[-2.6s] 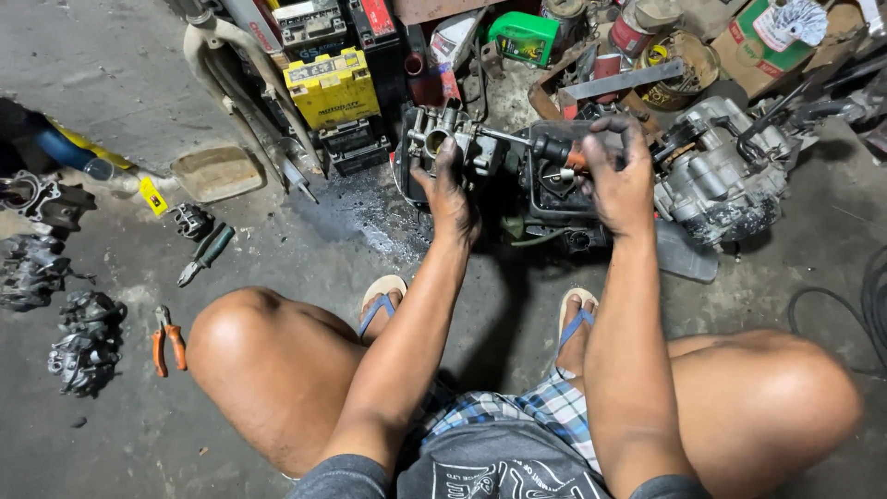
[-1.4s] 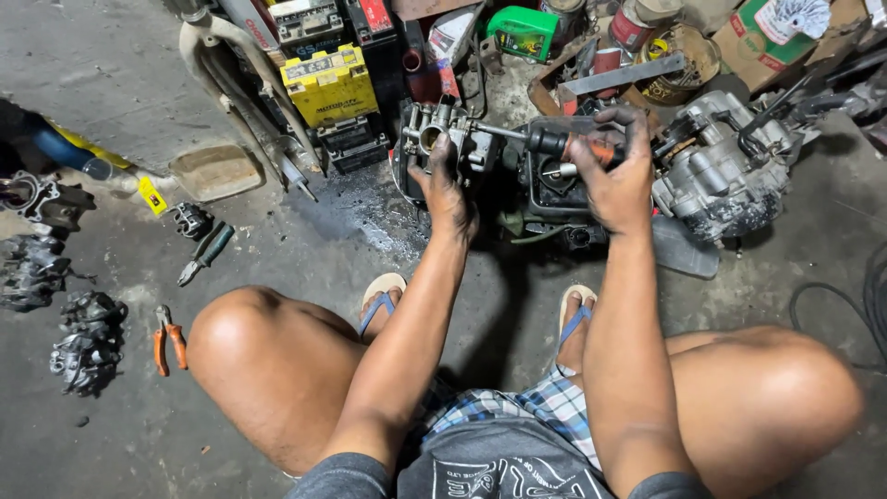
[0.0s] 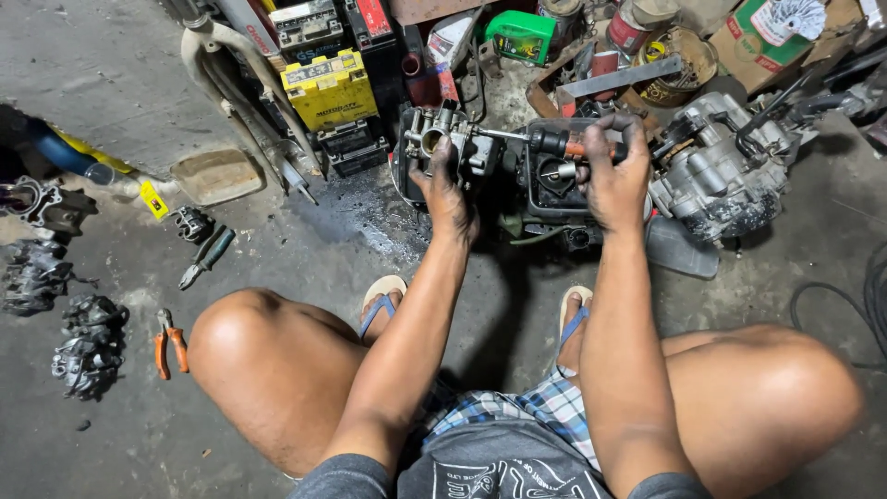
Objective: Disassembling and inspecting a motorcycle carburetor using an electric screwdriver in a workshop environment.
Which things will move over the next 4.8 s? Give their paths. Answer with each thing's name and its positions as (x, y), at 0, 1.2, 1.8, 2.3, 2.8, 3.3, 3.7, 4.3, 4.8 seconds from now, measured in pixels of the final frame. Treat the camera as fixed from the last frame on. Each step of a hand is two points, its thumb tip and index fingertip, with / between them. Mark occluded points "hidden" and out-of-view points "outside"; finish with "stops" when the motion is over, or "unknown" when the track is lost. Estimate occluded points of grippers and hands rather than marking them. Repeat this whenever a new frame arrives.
silver metal carburetor: (449, 141) (445, 142) (447, 141) (446, 140) (451, 142) (459, 146) (471, 147) stops
orange and black screwdriver: (557, 143) (554, 140) (555, 144) (556, 141) (570, 139) (585, 147) (534, 160) stops
left hand: (443, 139)/(418, 151) (439, 138)/(415, 150) (439, 143)/(415, 157) (440, 141)/(417, 153) (446, 141)/(423, 154) (456, 146)/(424, 157) (485, 151)/(434, 144) stops
right hand: (588, 131)/(597, 125) (575, 136)/(604, 113) (591, 127)/(592, 118) (591, 125)/(593, 122) (609, 126)/(617, 129) (552, 144)/(561, 138) (516, 158)/(517, 148) stops

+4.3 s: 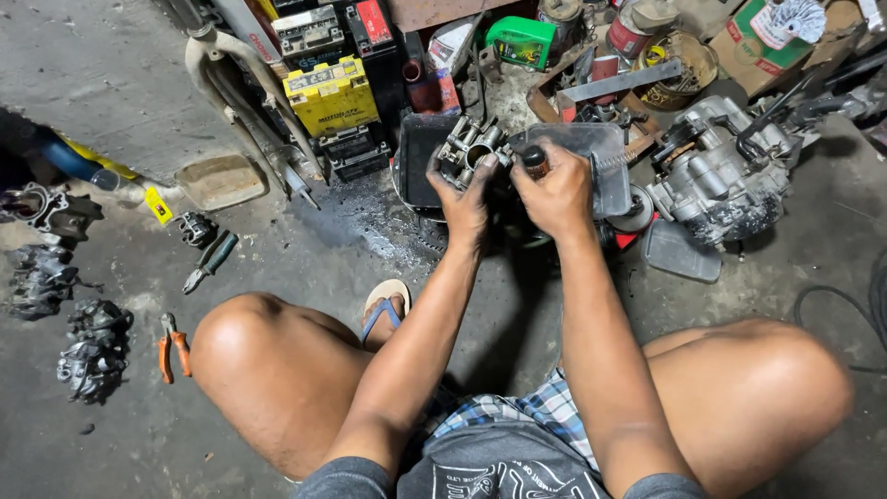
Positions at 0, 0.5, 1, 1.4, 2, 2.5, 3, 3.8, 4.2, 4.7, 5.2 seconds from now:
silver metal carburetor: (475, 152) (471, 152) (472, 151) (472, 150) (473, 151) (472, 150) (466, 151) (474, 147) (480, 133) (479, 131) (453, 136)
orange and black screwdriver: (535, 165) (533, 165) (532, 164) (538, 162) (537, 161) (530, 162) (578, 143) (535, 178) (537, 169) (540, 187) (572, 171)
left hand: (488, 157)/(436, 148) (484, 153)/(438, 150) (485, 154)/(438, 152) (486, 151)/(439, 151) (485, 156)/(439, 154) (488, 154)/(444, 155) (470, 147)/(433, 156) (453, 142)/(436, 154) (425, 139)/(438, 140) (479, 143)/(450, 137) (435, 139)/(431, 157)
right hand: (522, 165)/(523, 156) (516, 164)/(519, 158) (517, 162)/(521, 155) (516, 168)/(519, 147) (517, 166)/(520, 149) (516, 166)/(520, 152) (563, 144)/(570, 144) (491, 199)/(504, 129) (501, 180)/(520, 120) (504, 151)/(521, 148) (596, 108)/(578, 120)

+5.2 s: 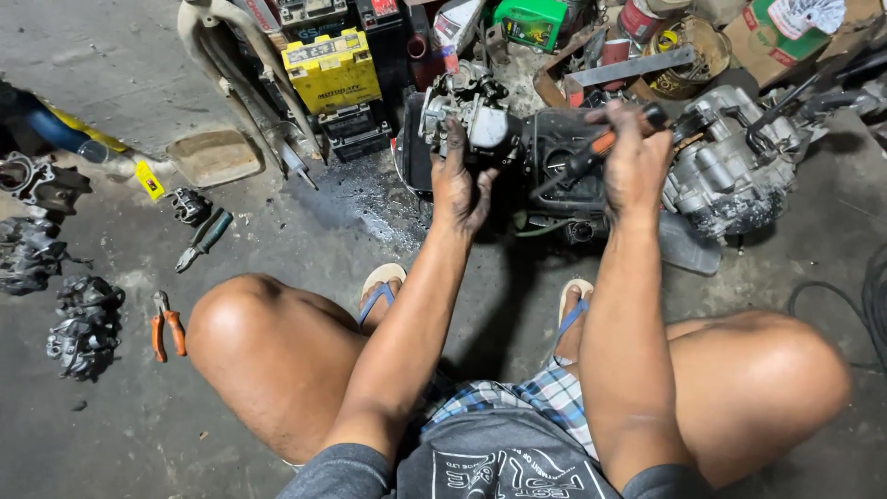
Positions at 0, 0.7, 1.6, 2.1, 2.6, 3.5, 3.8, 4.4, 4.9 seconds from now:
orange and black screwdriver: (588, 158) (581, 119) (579, 121) (576, 124) stops
left hand: (449, 119)/(441, 139) (464, 132)/(460, 134) (474, 120)/(435, 142) stops
right hand: (617, 93)/(596, 105) (606, 106)/(629, 112) (619, 103)/(619, 111) (621, 104)/(615, 112) (628, 103)/(623, 115) (614, 109)/(626, 108) (622, 104)/(622, 113) (604, 117)/(621, 113) (603, 125)/(627, 106)

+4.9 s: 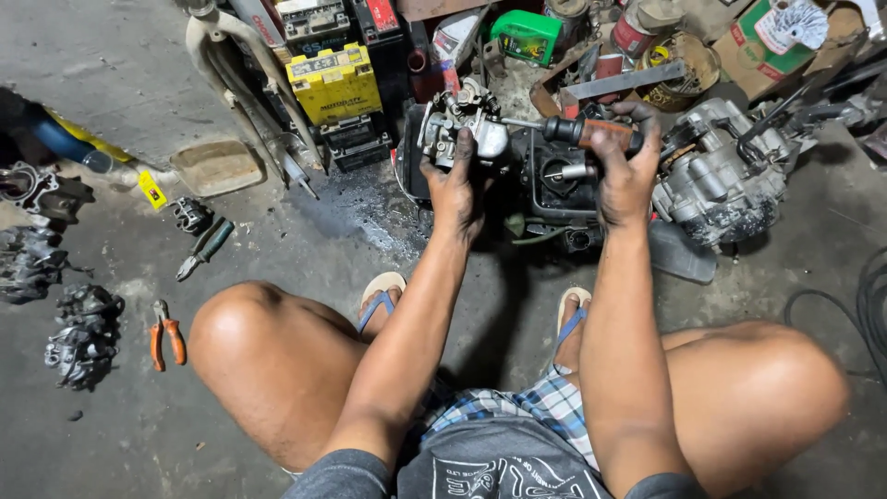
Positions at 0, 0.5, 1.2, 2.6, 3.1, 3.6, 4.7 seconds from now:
silver metal carburetor: (464, 126) (466, 123) (466, 124) (468, 128) (472, 129) (473, 124) (506, 133)
orange and black screwdriver: (572, 132) (573, 129) (574, 133) (579, 138) (582, 140) (586, 131) (589, 155)
left hand: (471, 126)/(433, 149) (471, 127)/(433, 149) (474, 123)/(433, 146) (467, 141)/(433, 153) (475, 131)/(439, 144) (474, 137)/(439, 147) (513, 148)/(460, 130)
right hand: (598, 128)/(621, 110) (593, 122)/(618, 107) (623, 116)/(612, 124) (628, 118)/(624, 123) (619, 123)/(619, 120) (602, 141)/(628, 115) (558, 141)/(562, 128)

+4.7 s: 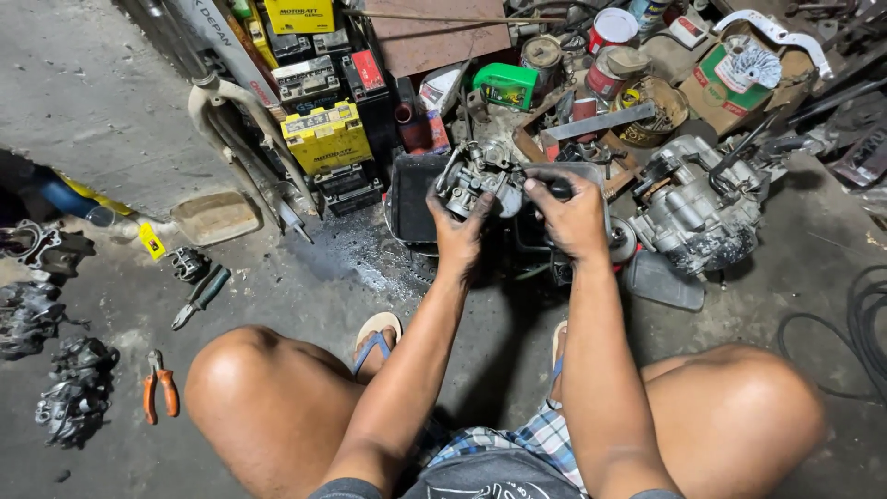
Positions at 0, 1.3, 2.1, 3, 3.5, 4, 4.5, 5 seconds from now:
silver metal carburetor: (481, 179) (479, 178) (463, 177) (438, 162) stops
orange and black screwdriver: (557, 194) (536, 228) (568, 186) (577, 186) (544, 179) stops
left hand: (488, 192)/(440, 178) (488, 194)/(442, 179) (461, 191)/(430, 192) (429, 173)/(412, 188) (433, 166)/(414, 192) (437, 166)/(406, 189) (440, 172)/(412, 188) (445, 170)/(409, 184)
right hand: (528, 184)/(531, 172) (514, 189)/(521, 181) (552, 185)/(555, 182) (640, 138)/(629, 144) (612, 153)/(596, 169) (570, 148)/(564, 167) (558, 163)/(570, 152) (573, 154)/(572, 166)

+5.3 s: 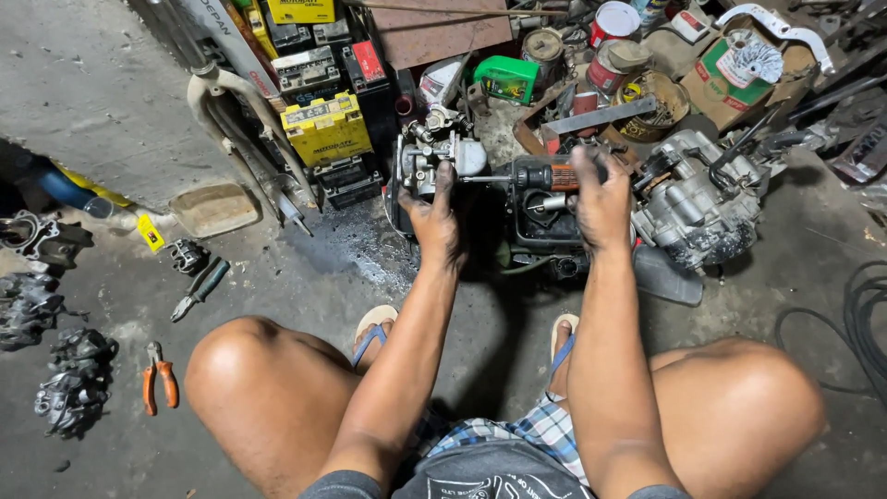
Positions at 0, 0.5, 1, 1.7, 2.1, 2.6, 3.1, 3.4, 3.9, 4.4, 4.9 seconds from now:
right hand: (575, 151)/(574, 159) (554, 170)/(566, 161) (555, 170)/(564, 156) (560, 162)/(565, 161) (561, 163)/(560, 161) (571, 158)/(558, 174) (546, 177)/(561, 157) (538, 184)/(553, 160) (564, 164)/(566, 159) (570, 155)/(563, 165) (562, 162)/(566, 154)

